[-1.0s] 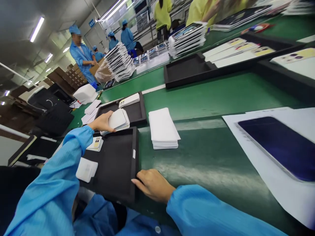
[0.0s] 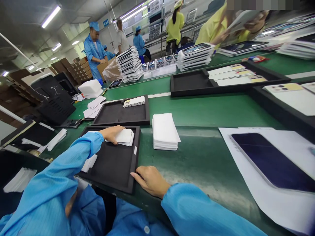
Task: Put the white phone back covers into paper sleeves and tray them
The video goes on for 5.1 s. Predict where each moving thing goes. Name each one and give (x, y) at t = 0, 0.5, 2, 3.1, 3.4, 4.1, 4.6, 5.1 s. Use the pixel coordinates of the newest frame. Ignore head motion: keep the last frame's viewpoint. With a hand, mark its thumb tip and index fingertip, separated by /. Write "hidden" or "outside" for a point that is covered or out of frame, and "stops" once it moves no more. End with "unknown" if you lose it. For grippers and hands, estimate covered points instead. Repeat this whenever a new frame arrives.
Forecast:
white phone back cover: hidden (123, 135) (133, 113) (155, 132) (154, 133) (183, 123) (182, 122) (177, 123)
left hand: (116, 143)/(125, 129) (116, 144)/(125, 130) (135, 128)/(134, 112) (147, 132)/(146, 133) (150, 133)/(147, 134) (163, 144)/(162, 138) (165, 139)/(165, 140) (139, 122)/(138, 125)
right hand: (132, 173)/(138, 178) (132, 173)/(139, 179) (133, 172)/(138, 179) (168, 139)/(173, 142) (156, 149)/(169, 131) (182, 138)/(197, 128) (185, 135)/(196, 125) (179, 139)/(194, 125)

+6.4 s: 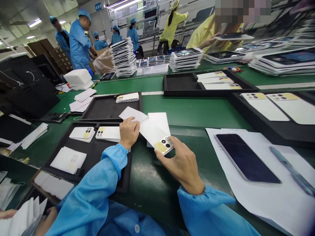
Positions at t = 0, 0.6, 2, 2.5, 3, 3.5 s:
white phone back cover: (156, 136) (159, 135) (156, 136) (164, 128) (140, 134) (147, 135)
white paper sleeve: (133, 116) (131, 118) (140, 120) (152, 115) (131, 125) (144, 131)
left hand: (138, 123)/(139, 123) (136, 128)/(138, 127) (145, 128)/(144, 130) (135, 115)/(135, 118) (126, 117)/(137, 116) (139, 123)/(153, 126)
right hand: (160, 148)/(165, 137) (163, 147)/(169, 136) (157, 147)/(164, 137) (163, 141)/(177, 131) (143, 154)/(155, 135) (153, 146)/(163, 132)

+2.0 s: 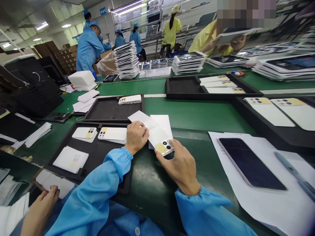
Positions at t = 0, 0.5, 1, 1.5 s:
white phone back cover: (158, 138) (166, 130) (143, 135) (149, 137)
white paper sleeve: (142, 121) (155, 117) (134, 126) (146, 132)
left hand: (147, 130)/(146, 132) (137, 116)/(137, 120) (128, 118)/(140, 118) (142, 125)/(155, 127)
right hand: (159, 148)/(166, 139) (165, 143)/(180, 133) (145, 155)/(157, 136) (155, 147)/(165, 133)

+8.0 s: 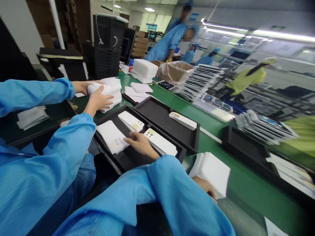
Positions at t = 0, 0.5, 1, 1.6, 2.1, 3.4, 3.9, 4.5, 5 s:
white phone back cover: hidden hidden (167, 137) (167, 137) (167, 137) (162, 139) (155, 138) outside outside
white paper sleeve: hidden hidden hidden (218, 160) (213, 165) (195, 204) (206, 184) (218, 161) (215, 142)
left hand: (110, 90)/(108, 98) (113, 106)/(114, 101) (214, 191)/(210, 188) (209, 167)/(207, 160) (205, 168)/(208, 166) (74, 120)/(85, 120) unknown
right hand: (123, 138)/(126, 136) (131, 133)/(133, 128) (209, 176)/(203, 174) (211, 170)/(206, 171) (212, 173)/(202, 172) (169, 145)/(169, 139) (149, 141)/(154, 133) outside outside

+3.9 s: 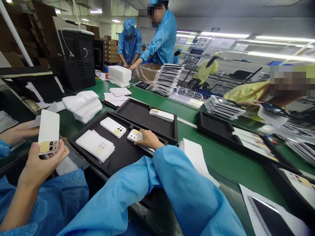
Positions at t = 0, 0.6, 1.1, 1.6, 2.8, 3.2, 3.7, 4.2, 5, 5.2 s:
white phone back cover: (140, 139) (290, 128) outside (239, 158) (217, 162) (215, 163) (209, 164) (204, 171) (217, 164) (250, 154)
white paper sleeve: (186, 174) (191, 149) (185, 133) (160, 119) (184, 145) (183, 142) (166, 125) (172, 151) (181, 149) (182, 143)
right hand: (135, 144)/(139, 135) (256, 129)/(271, 117) outside/(303, 139) (239, 149)/(216, 134) (204, 164)/(193, 143) (200, 169)/(190, 143) (197, 170)/(184, 141) (193, 178)/(181, 152) (203, 171)/(193, 146) (228, 159)/(229, 137)

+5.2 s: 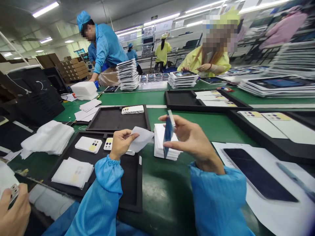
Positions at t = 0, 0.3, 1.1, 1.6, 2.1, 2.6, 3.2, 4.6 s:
white phone back cover: (169, 134) (203, 117) (182, 117) (170, 120) (157, 125) (147, 130) (142, 121) (119, 130)
white paper sleeve: (140, 139) (138, 131) (139, 131) (142, 132) (138, 135) (140, 135) (126, 121) (116, 130)
left hand: (140, 134)/(137, 137) (136, 131)/(138, 131) (136, 132)/(139, 132) (139, 134)/(142, 134) (141, 134)/(142, 132) (139, 135)/(139, 135) (133, 127)/(134, 134) (118, 128)/(126, 121)
right hand: (161, 143)/(161, 121) (210, 111)/(199, 106) (193, 109)/(185, 111) (175, 112)/(179, 113) (159, 117)/(169, 115) (154, 126)/(157, 115) (155, 118)/(156, 121) (127, 139)/(130, 145)

